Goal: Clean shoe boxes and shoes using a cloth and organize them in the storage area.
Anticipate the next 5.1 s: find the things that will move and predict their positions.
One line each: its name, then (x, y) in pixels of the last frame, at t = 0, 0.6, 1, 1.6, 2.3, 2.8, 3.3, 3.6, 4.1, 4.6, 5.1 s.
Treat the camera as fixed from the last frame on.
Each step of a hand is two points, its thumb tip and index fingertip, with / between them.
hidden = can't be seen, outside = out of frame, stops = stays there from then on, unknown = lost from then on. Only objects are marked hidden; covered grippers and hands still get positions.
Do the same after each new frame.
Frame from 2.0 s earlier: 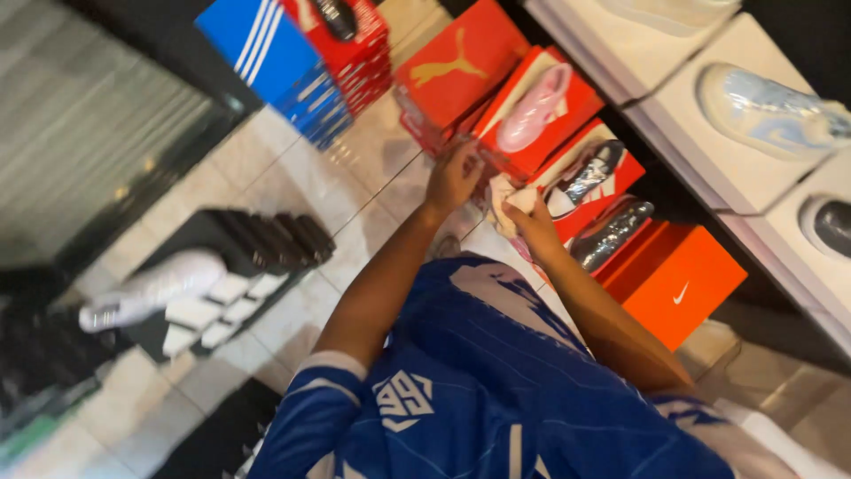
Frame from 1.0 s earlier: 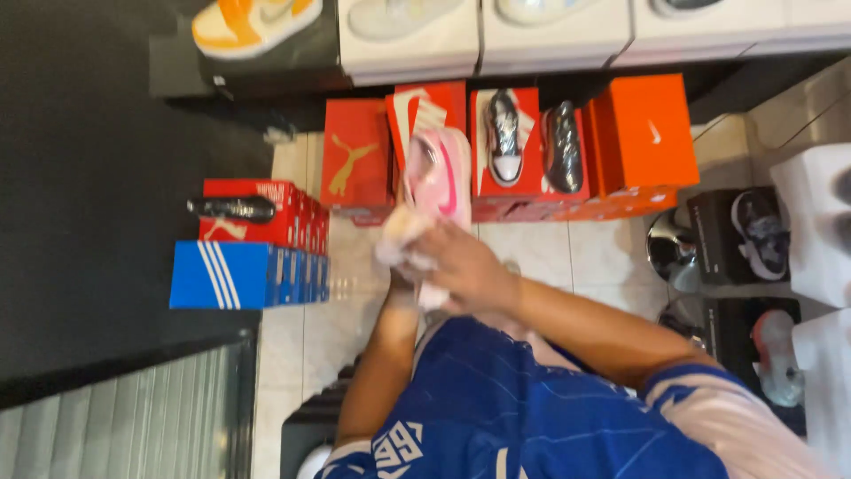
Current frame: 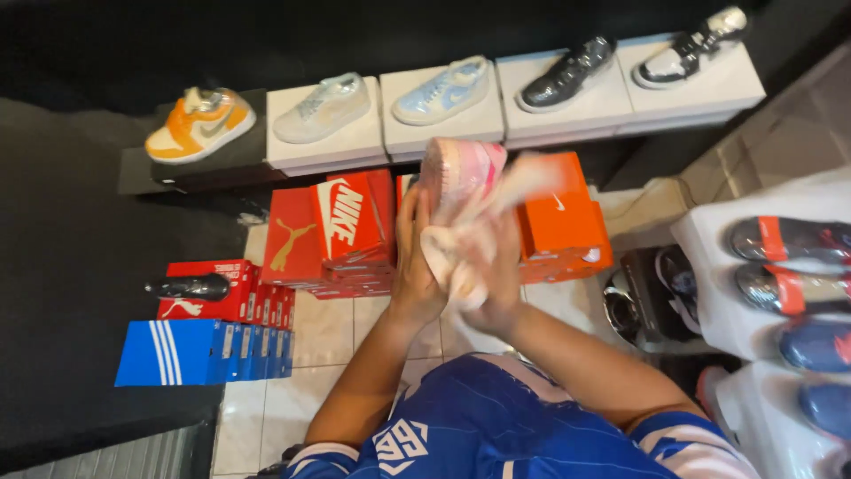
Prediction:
pale peach cloth: (472, 239) (436, 229) (381, 244) (376, 267) (412, 251) (363, 278) (366, 241) (374, 236) (370, 249) (478, 172) (472, 191)
small pink sneaker with pink swoosh: (459, 186) (377, 207) (338, 183) (340, 197) (384, 231) (282, 258) (293, 241) (291, 249) stops
small red Nike shoe box: (354, 216) (354, 216) (354, 216) (354, 216) (354, 216) (354, 216) (354, 216) (341, 213) (334, 214) (458, 242) (475, 253)
left hand: (461, 241)/(427, 186) (369, 246)/(372, 203) (343, 237)/(313, 204) (317, 226)/(298, 202) (359, 251)/(350, 233) (295, 258)/(259, 258) (305, 245)/(277, 233) (333, 224)/(326, 233) (318, 221)/(308, 214) (440, 255)/(415, 226) (465, 296)/(447, 254)
right hand: (460, 258)/(483, 199) (427, 234)/(434, 207) (388, 290)/(383, 256) (367, 302)/(373, 241) (420, 262)/(412, 252) (362, 286)/(360, 278) (359, 238)/(368, 239) (367, 226)/(376, 232) (365, 248)/(381, 232) (475, 195)/(477, 180) (477, 198)/(465, 185)

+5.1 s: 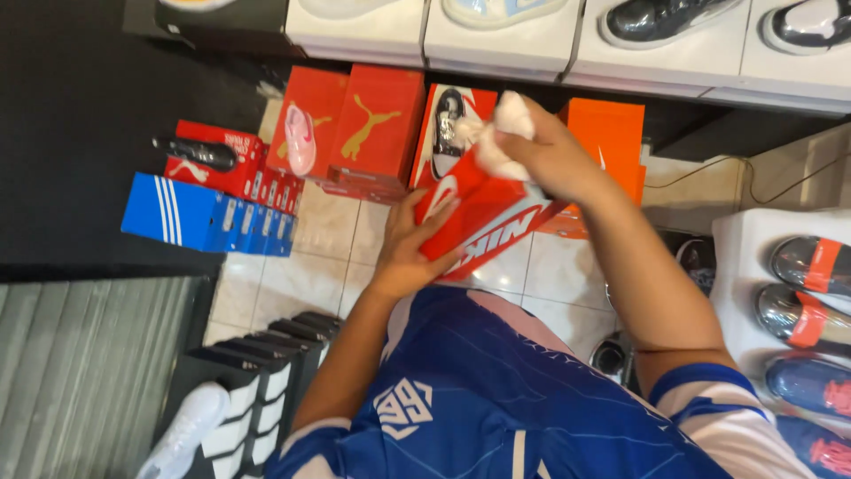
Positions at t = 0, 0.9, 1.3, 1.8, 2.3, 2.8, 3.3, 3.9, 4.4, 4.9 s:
pale peach cloth: (500, 137) (528, 138) (486, 155) (462, 121) (474, 99) (443, 151) (384, 260) (507, 167) (441, 176) (420, 150)
small red Nike shoe box: (481, 213) (477, 174) (452, 172) (392, 143) (444, 180) (418, 145) (423, 156) (418, 179) (393, 184) (373, 136)
left hand: (459, 253)/(452, 204) (453, 199)/(419, 160) (428, 200)/(396, 169) (371, 188)/(351, 167) (375, 196)/(405, 185) (404, 201)/(429, 186) (429, 210)/(429, 182) (438, 208)/(407, 166) (382, 201)/(365, 182) (371, 149)/(361, 130)
right hand: (503, 148)/(494, 128) (498, 178)/(497, 163) (475, 186)/(479, 163) (460, 167)/(451, 140) (476, 132)/(485, 118) (459, 214)/(462, 159) (436, 303)/(403, 282) (494, 199)/(508, 164) (427, 167)/(422, 173) (413, 147)/(420, 149)

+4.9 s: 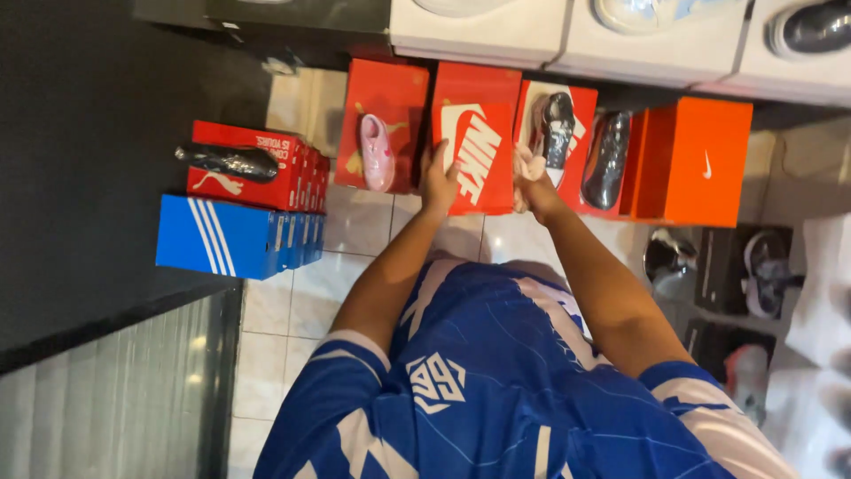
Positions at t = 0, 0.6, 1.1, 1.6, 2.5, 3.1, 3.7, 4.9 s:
pale peach cloth: (528, 170) (498, 176) (515, 157) (562, 108) (558, 147) (425, 194) (445, 228) (245, 298)
small red Nike shoe box: (476, 157) (466, 113) (503, 138) (520, 131) (520, 135) (466, 130) (459, 146) (193, 258)
left hand: (461, 165)/(448, 143) (477, 185)/(485, 138) (525, 163)/(503, 124) (559, 129)/(571, 106) (560, 156)/(568, 155) (432, 154)/(426, 155) (444, 197)/(430, 184) (210, 281)/(212, 282)
right hand: (522, 168)/(525, 167) (552, 154)/(491, 164) (584, 153)/(615, 145) (588, 155)/(578, 145) (591, 148)/(582, 142) (495, 152)/(514, 136) (482, 173)/(503, 151) (256, 230)/(267, 221)

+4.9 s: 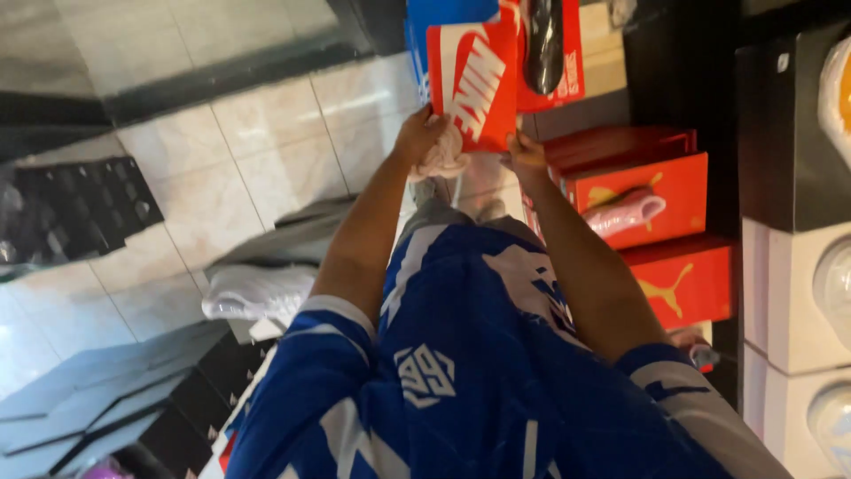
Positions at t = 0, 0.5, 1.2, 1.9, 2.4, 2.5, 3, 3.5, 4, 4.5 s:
pale peach cloth: (443, 154) (452, 134) (449, 126) (579, 212) (590, 240) (594, 229) (524, 152) (476, 137) (475, 130) (499, 166)
small pink sneaker with pink swoosh: (622, 214) (622, 214) (622, 214) (618, 217) (612, 210) (629, 194) (531, 87) (495, 56) (487, 44) (491, 58)
small red Nike shoe box: (473, 85) (466, 48) (456, 47) (484, 55) stops
left hand: (455, 116)/(439, 104) (451, 106)/(443, 94) (432, 94)/(429, 86) (596, 193)/(599, 187) (617, 229)/(617, 216) (612, 213)/(613, 200) (528, 127)/(512, 97) (486, 109)/(480, 75) (485, 100)/(475, 74) (470, 138)/(469, 120)
right hand: (512, 130)/(514, 128) (502, 92)/(503, 94) (502, 99)/(510, 94) (631, 218)/(656, 231) (618, 212)/(622, 214) (614, 203)/(625, 200) (533, 108)/(549, 88) (500, 59)/(506, 48) (497, 73)/(505, 43) (492, 174)/(481, 131)

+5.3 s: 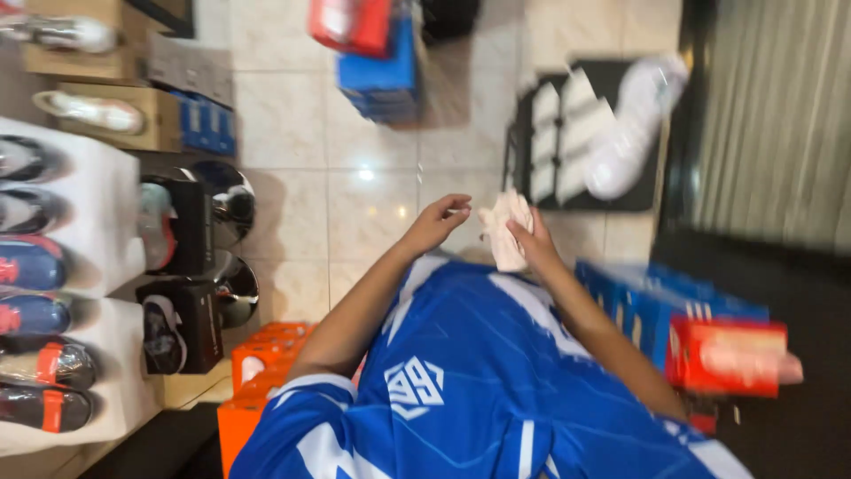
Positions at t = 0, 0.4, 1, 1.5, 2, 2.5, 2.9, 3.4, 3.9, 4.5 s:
pale peach cloth: (507, 229) (445, 130) outside outside outside outside outside outside outside outside
pale pink sneaker with black swoosh: (338, 19) (338, 19) outside outside outside outside outside outside outside outside
left hand: (468, 214)/(470, 198) (375, 63)/(369, 53) outside outside outside outside outside outside outside outside
right hand: (507, 223)/(514, 210) (446, 125)/(450, 115) outside outside outside outside outside outside outside outside

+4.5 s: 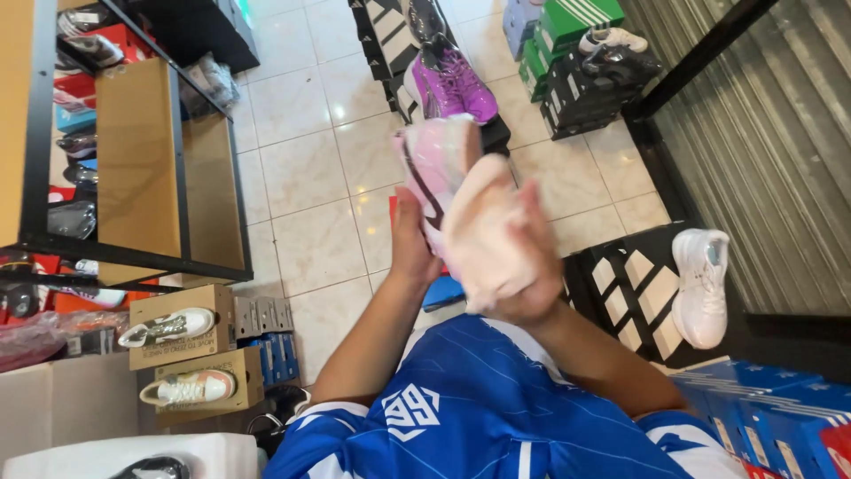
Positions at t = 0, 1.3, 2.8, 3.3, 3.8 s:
pale peach cloth: (485, 237) (472, 297) (509, 376) outside outside
pale pink sneaker with black swoosh: (436, 180) (455, 251) (549, 335) outside outside
red Nike shoe box: (402, 220) (402, 220) (461, 243) (609, 407) outside
left hand: (399, 191)/(434, 176) (451, 253)/(455, 234) (448, 251)/(433, 235) (575, 379)/(571, 362) outside
right hand: (482, 283)/(507, 217) (453, 276)/(478, 252) (526, 349)/(552, 349) outside outside

